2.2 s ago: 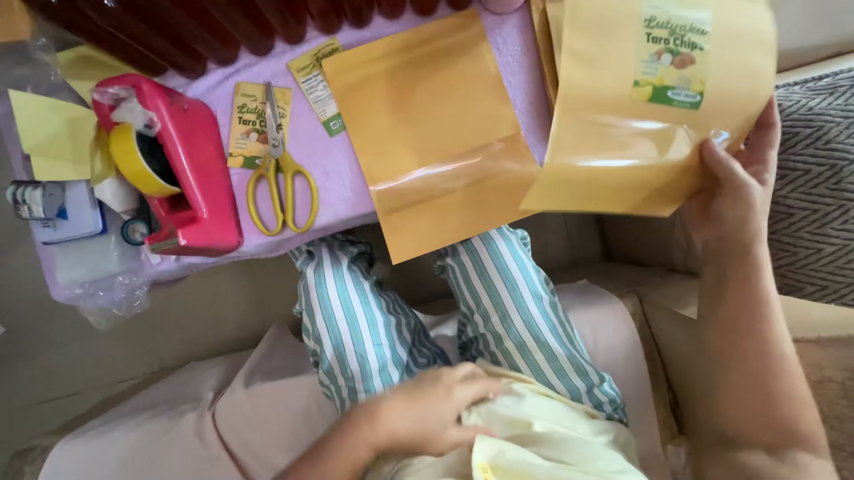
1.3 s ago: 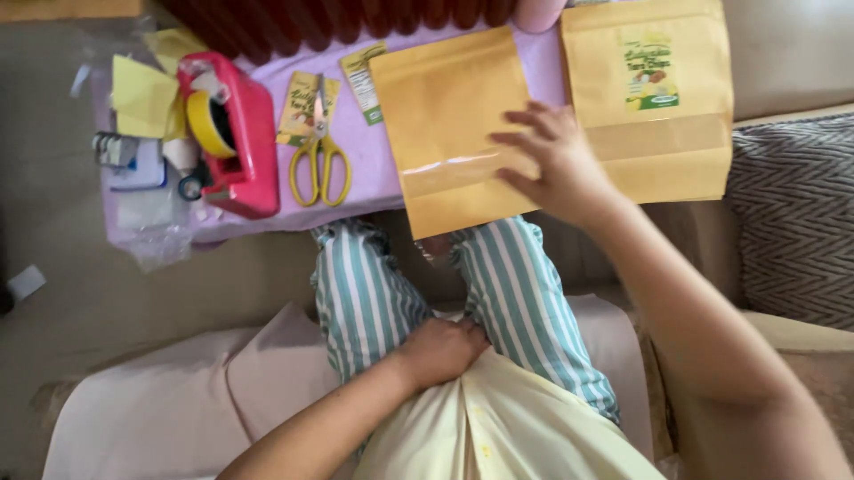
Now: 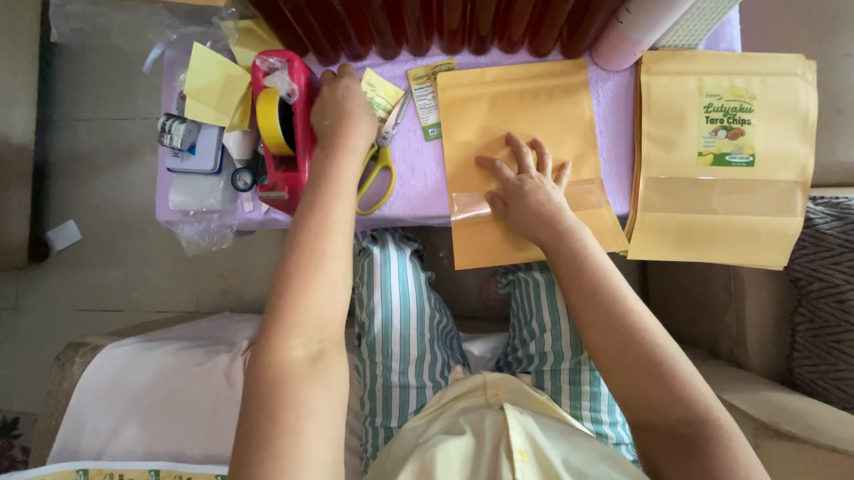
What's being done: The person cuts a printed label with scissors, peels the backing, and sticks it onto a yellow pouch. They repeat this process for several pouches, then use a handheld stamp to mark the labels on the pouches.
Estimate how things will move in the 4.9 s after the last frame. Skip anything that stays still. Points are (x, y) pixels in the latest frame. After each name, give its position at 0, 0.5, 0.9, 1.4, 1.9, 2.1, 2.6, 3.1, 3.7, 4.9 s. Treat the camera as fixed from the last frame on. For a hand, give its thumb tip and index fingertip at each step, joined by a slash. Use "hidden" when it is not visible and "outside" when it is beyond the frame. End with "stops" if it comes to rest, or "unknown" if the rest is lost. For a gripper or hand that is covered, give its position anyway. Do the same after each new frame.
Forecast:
yellow-handled scissors: (382, 149) (382, 149) (382, 149) (385, 146) (393, 145) (394, 128) (439, 136) (439, 136) (440, 135) (433, 132)
Taro Chips sticker label: (378, 96) (433, 55) (469, 62) (479, 59) (490, 56) (509, 50) (511, 43) (508, 43) (510, 47) (494, 55)
left hand: (355, 108)/(349, 78) (415, 61)/(406, 57) (442, 69)/(439, 69) (382, 185)/(370, 169) (392, 181)/(373, 147) (420, 172)/(395, 133) (455, 167)/(425, 120) (456, 168)/(427, 120) (458, 170)/(429, 125) (454, 166)/(426, 127)
right hand: (494, 195)/(482, 160) (437, 111)/(442, 95) (473, 77)/(469, 72) (458, 72)/(453, 82) (451, 78)/(462, 74) (465, 67)/(473, 65) (466, 64)/(469, 64) (461, 64)/(464, 64) (463, 67)/(466, 67) (443, 71)/(450, 66)

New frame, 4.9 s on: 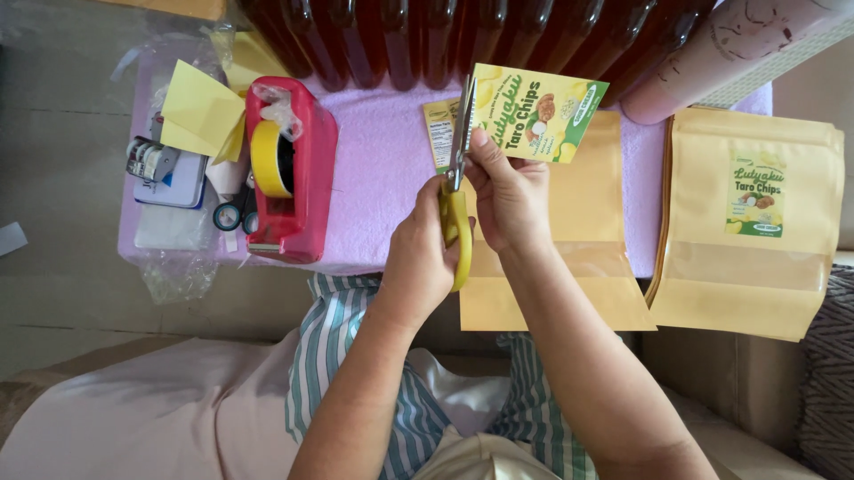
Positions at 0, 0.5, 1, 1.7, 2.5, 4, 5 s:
yellow-handled scissors: (455, 187) (455, 185) (442, 178) (413, 168) (355, 145) (348, 145) (374, 174)
Taro Chips sticker label: (535, 113) (536, 113) (511, 123) (505, 123) (473, 118) (429, 128) (476, 186)
left hand: (474, 224)/(445, 178) (472, 224)/(443, 182) (466, 213)/(432, 167) (447, 201)/(415, 163) (397, 176)/(340, 131) (393, 175)/(335, 130) (401, 163)/(394, 140)
right hand: (474, 125)/(481, 117) (473, 126)/(483, 116) (449, 141)/(463, 128) (451, 141)/(461, 129) (434, 154)/(441, 143) (433, 173)/(434, 164) (467, 167)/(489, 143)

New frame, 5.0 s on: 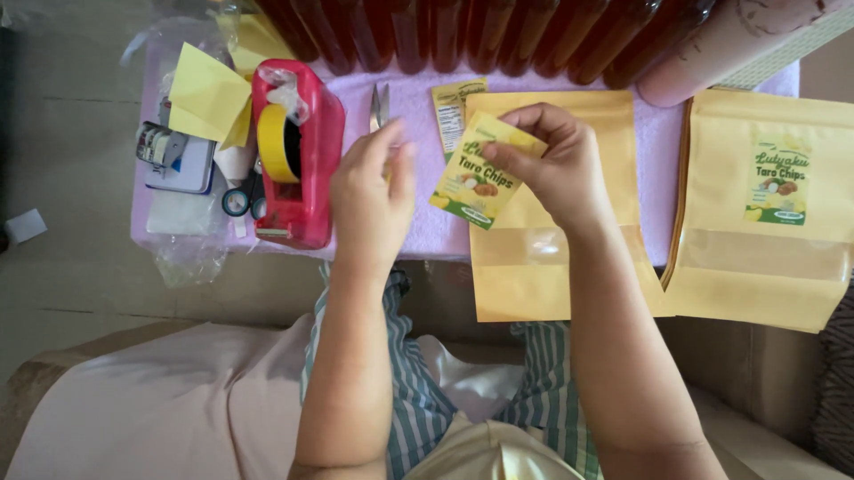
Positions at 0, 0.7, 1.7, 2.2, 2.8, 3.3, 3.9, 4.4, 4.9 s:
Taro Chips sticker label: (486, 169) (533, 189) (537, 191) (532, 183) (534, 182) (537, 188) stops
left hand: (409, 145)/(402, 122) (492, 164)/(502, 156) (495, 169)/(499, 168) (488, 164)/(488, 170) (488, 163)/(493, 175) (493, 168)/(497, 178) (487, 165)/(487, 173) (488, 167)/(490, 179) (489, 175)/(493, 183)
right hand: (477, 150)/(499, 125) (501, 152)/(515, 144) (501, 165)/(512, 153) (497, 162)/(506, 149) (500, 167)/(509, 159) (502, 170)/(508, 159) (505, 167)/(508, 157) (500, 172)/(504, 161) (501, 178)/(509, 166)

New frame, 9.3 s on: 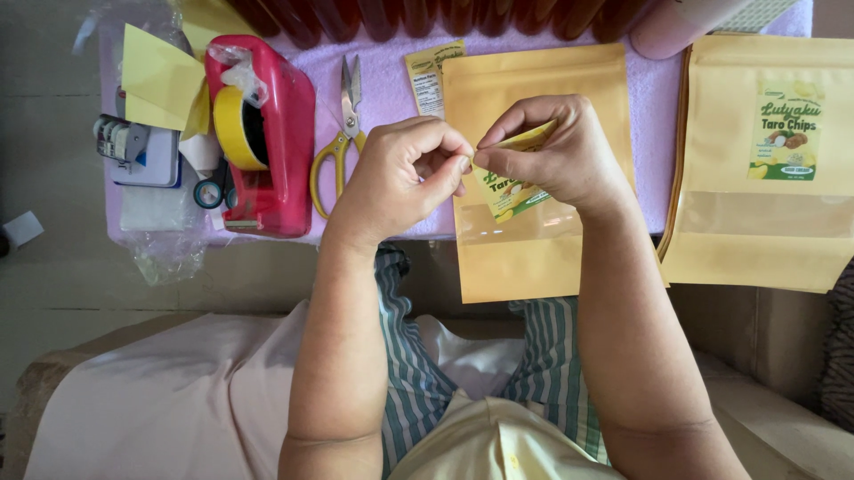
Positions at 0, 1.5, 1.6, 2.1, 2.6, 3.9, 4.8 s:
Taro Chips sticker label: (515, 172) (514, 172) (514, 171) (512, 170) (485, 119) (467, 83) (506, 70)
left hand: (460, 158)/(465, 166) (457, 156)/(462, 167) (458, 157)/(461, 168) (461, 153)/(458, 161) (458, 135)/(458, 139) (444, 119)/(444, 131) (485, 105)/(470, 63)
right hand: (476, 163)/(484, 147) (474, 161)/(481, 145) (472, 164)/(482, 146) (472, 162)/(479, 146) (490, 101)/(523, 55) (489, 107)/(480, 91) (514, 95)/(495, 78)

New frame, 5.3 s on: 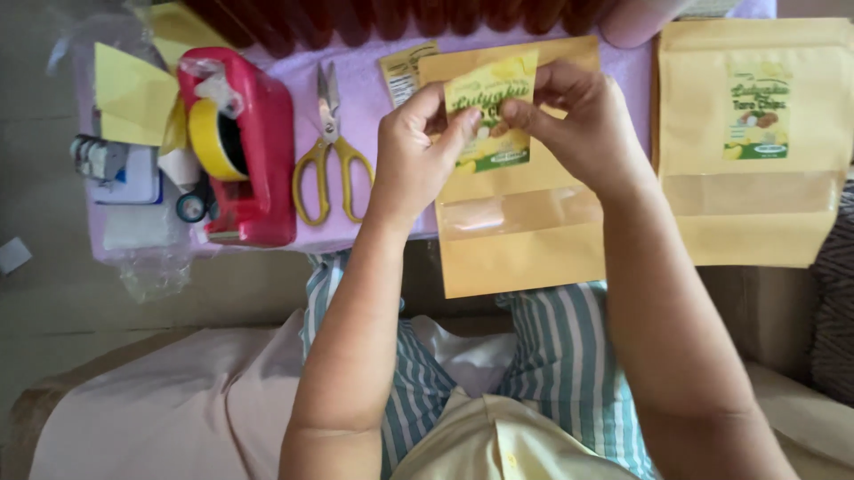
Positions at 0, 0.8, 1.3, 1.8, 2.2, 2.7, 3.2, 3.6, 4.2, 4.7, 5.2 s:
Taro Chips sticker label: (490, 109) (516, 133) stops
left hand: (472, 115)/(475, 109) (483, 133)/(489, 126) (491, 157)/(496, 129) (493, 160)/(498, 132) (492, 160)/(498, 131) (494, 162)/(496, 129) (494, 160)/(496, 125) (493, 158)/(496, 123) (488, 156)/(510, 112) (499, 160)/(511, 102) (507, 151)/(492, 86)
right hand: (497, 108)/(511, 109) (537, 130)/(562, 107) (533, 156)/(537, 128) (530, 155)/(536, 128) (529, 157)/(535, 127) (532, 156)/(536, 125) (531, 154)/(535, 124) (532, 155)/(535, 126) (536, 151)/(527, 122) (540, 153)/(514, 116) (527, 145)/(523, 89)

